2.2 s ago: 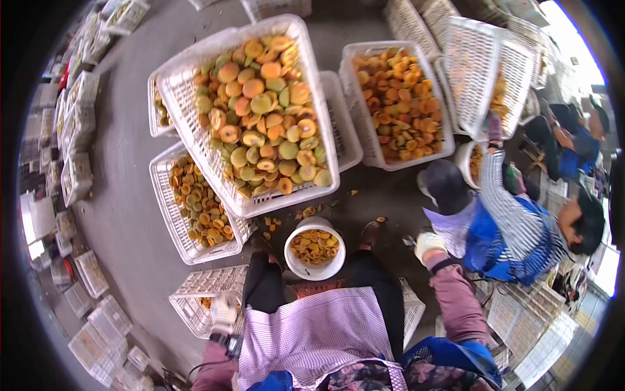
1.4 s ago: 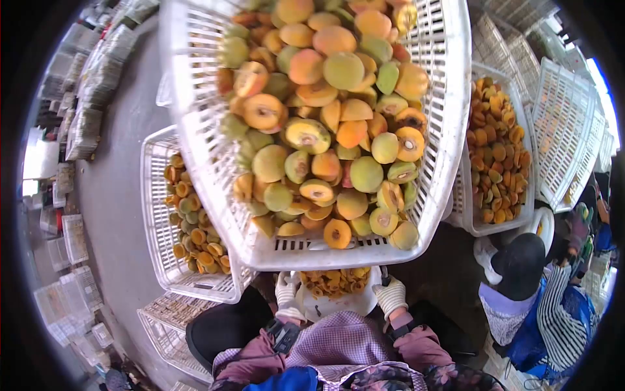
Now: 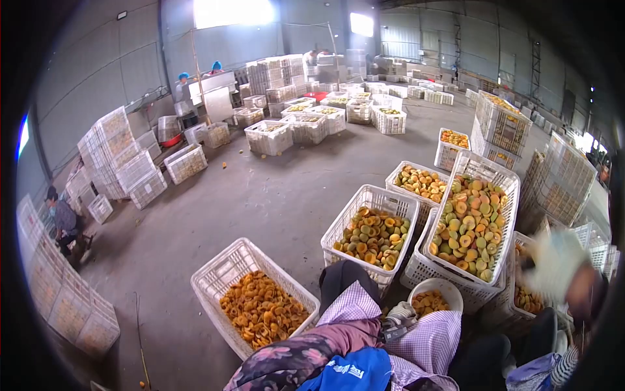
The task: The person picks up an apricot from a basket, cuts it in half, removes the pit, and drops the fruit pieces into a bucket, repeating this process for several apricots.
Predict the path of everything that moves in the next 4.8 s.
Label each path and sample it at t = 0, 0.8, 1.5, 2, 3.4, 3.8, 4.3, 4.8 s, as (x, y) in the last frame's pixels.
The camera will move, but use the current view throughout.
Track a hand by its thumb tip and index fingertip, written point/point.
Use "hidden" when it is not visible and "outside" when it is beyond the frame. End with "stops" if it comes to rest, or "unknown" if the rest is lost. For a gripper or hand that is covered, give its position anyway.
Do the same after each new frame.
small pitting knife: (483, 289) (492, 260) (476, 275) (468, 277) (448, 298) (446, 295) (429, 304) (421, 307)
apricot half: hidden hidden hidden hidden hidden (445, 285) (435, 292) (436, 297)
left hand: (415, 317)/(412, 309) (453, 273)/(457, 264) (442, 269)/(443, 263) (437, 261)/(436, 260) (460, 239)/(462, 231) (442, 268)/(449, 281) (435, 278)/(437, 285) (443, 283)/(438, 296)
right hand: (523, 274)/(538, 262) (485, 263)/(486, 268) (475, 279)/(481, 278) (467, 282)/(473, 280) (442, 299)/(444, 298) (446, 295)/(448, 297) (427, 307)/(431, 309) (415, 311)/(416, 306)

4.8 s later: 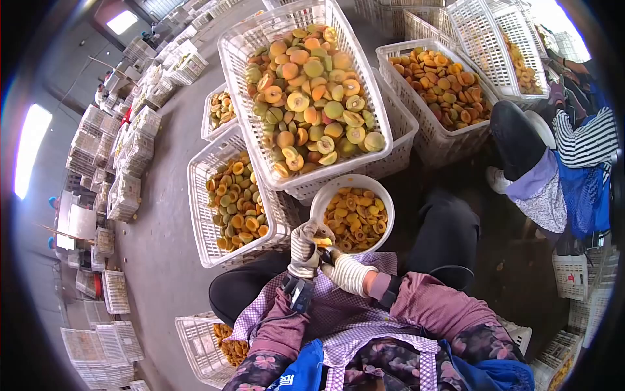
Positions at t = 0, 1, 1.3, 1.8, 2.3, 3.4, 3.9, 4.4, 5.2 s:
small pitting knife: (325, 253) (335, 214) (332, 227) (330, 248) (338, 229) (336, 233) (344, 236) (347, 236) (318, 254)
apricot half: hidden (327, 199) (324, 217) (330, 235) hidden hidden hidden hidden hidden
apricot half: hidden (296, 159) (296, 159) (296, 159) (298, 152) (333, 215) (327, 223) (330, 234) hidden
left hand: (315, 220)/(326, 234) (315, 188)/(322, 184) (304, 203)/(323, 206) (321, 207)/(330, 224) (298, 155)/(296, 145) (313, 205)/(330, 206) (332, 220)/(330, 212) (327, 214)/(332, 211) (244, 216)/(257, 201)
right hand: (321, 267)/(320, 255) (332, 222)/(336, 217) (332, 236)/(340, 223) (320, 253)/(324, 242) (332, 235)/(332, 244) (338, 241)/(347, 233) (343, 250)/(338, 241) (343, 244)/(338, 237) (317, 263)/(324, 272)

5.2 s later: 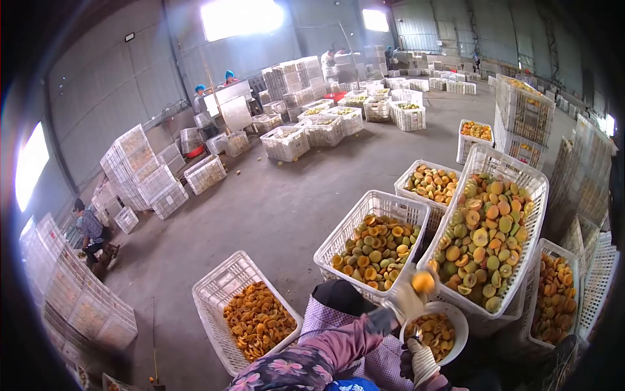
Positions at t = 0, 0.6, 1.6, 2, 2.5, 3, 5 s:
small pitting knife: (417, 335) (449, 323) (449, 345) (449, 356) (442, 322) (444, 320) (416, 319)
apricot half: hidden hidden (443, 294) (419, 310) (437, 306) (448, 305) (405, 273)
left hand: (412, 275)/(427, 276) (447, 272)/(448, 263) (445, 284)/(448, 285) (417, 303)/(427, 307) (438, 297)/(443, 297) (447, 289)/(453, 297) (405, 268)/(416, 268)
right hand: (411, 339)/(406, 347) (443, 324)/(437, 328) (449, 345)/(456, 338) (447, 355)/(441, 358) (435, 320)/(437, 317) (441, 320)/(445, 321) (413, 325)/(403, 330)

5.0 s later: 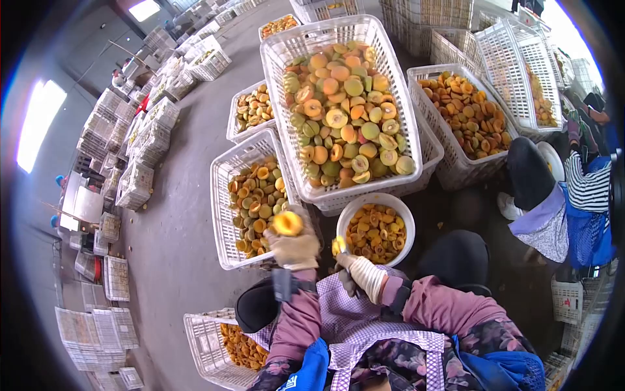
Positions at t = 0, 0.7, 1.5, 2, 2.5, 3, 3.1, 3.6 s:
small pitting knife: (340, 251) (373, 227) (366, 237) (367, 237) (375, 211) (372, 175) (372, 174) (356, 165)
apricot half: hidden (366, 213) (304, 189) hidden hidden hidden hidden hidden
apricot half: hidden hidden hidden hidden (358, 200) (365, 170) (361, 170) (344, 170)
left hand: (282, 219)/(291, 210) (361, 210)/(366, 205) (288, 206)/(312, 192) (330, 159)/(325, 143) (356, 192)/(356, 186) (357, 190)/(354, 177) (346, 182)/(350, 179) (339, 176)/(342, 175)
right hand: (341, 259)/(338, 269) (367, 230)/(373, 229) (370, 237)/(368, 251) (364, 234)/(360, 249) (373, 210)/(364, 223) (358, 179)/(352, 192) (357, 180)/(353, 192) (343, 167)/(349, 167)

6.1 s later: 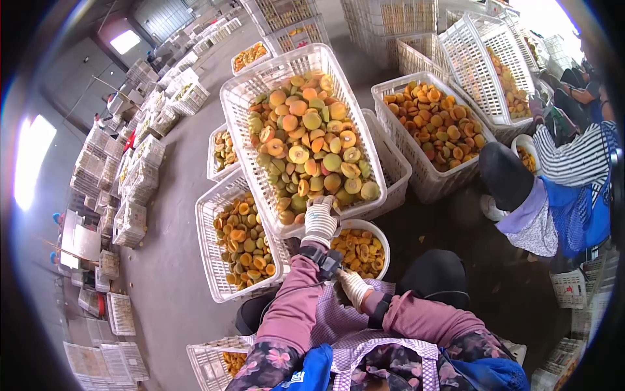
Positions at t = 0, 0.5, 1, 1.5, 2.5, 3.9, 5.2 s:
small pitting knife: (339, 272) (336, 252) (333, 261) (331, 267) (347, 254) (333, 261) (335, 260)
apricot half: hidden (325, 239) (325, 249) (325, 255) hidden hidden hidden
left hand: (330, 212)/(328, 198) (317, 234)/(329, 235) (311, 240)/(322, 237) (310, 245)/(326, 250) (330, 206)/(326, 196) (318, 242)/(324, 244) (311, 211)/(305, 207)
right hand: (335, 269)/(333, 278) (332, 258)/(339, 253) (332, 267)/(340, 258) (330, 274)/(337, 257) (339, 253)/(339, 253) (328, 265)/(335, 261) (333, 263)/(330, 272)

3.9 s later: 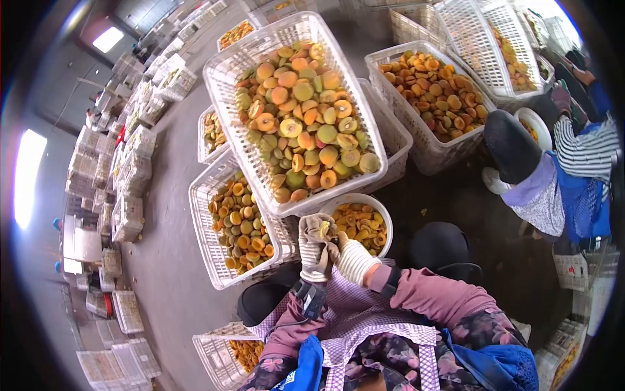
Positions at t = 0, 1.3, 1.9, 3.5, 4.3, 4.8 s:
small pitting knife: (333, 240) (336, 239) (333, 228) (332, 235) (349, 221) (340, 224)
apricot half: hidden hidden hidden hidden (325, 178) (329, 215)
left hand: (316, 221)/(323, 223) (307, 187)/(301, 183) (312, 204)/(324, 204) (283, 180)/(278, 171) (322, 184)/(315, 171) (312, 204)/(331, 204)
right hand: (329, 245)/(335, 240) (334, 242)/(331, 252) (329, 234)/(337, 228) (332, 235)/(331, 252) (343, 222)/(338, 226) (336, 230)/(342, 223)

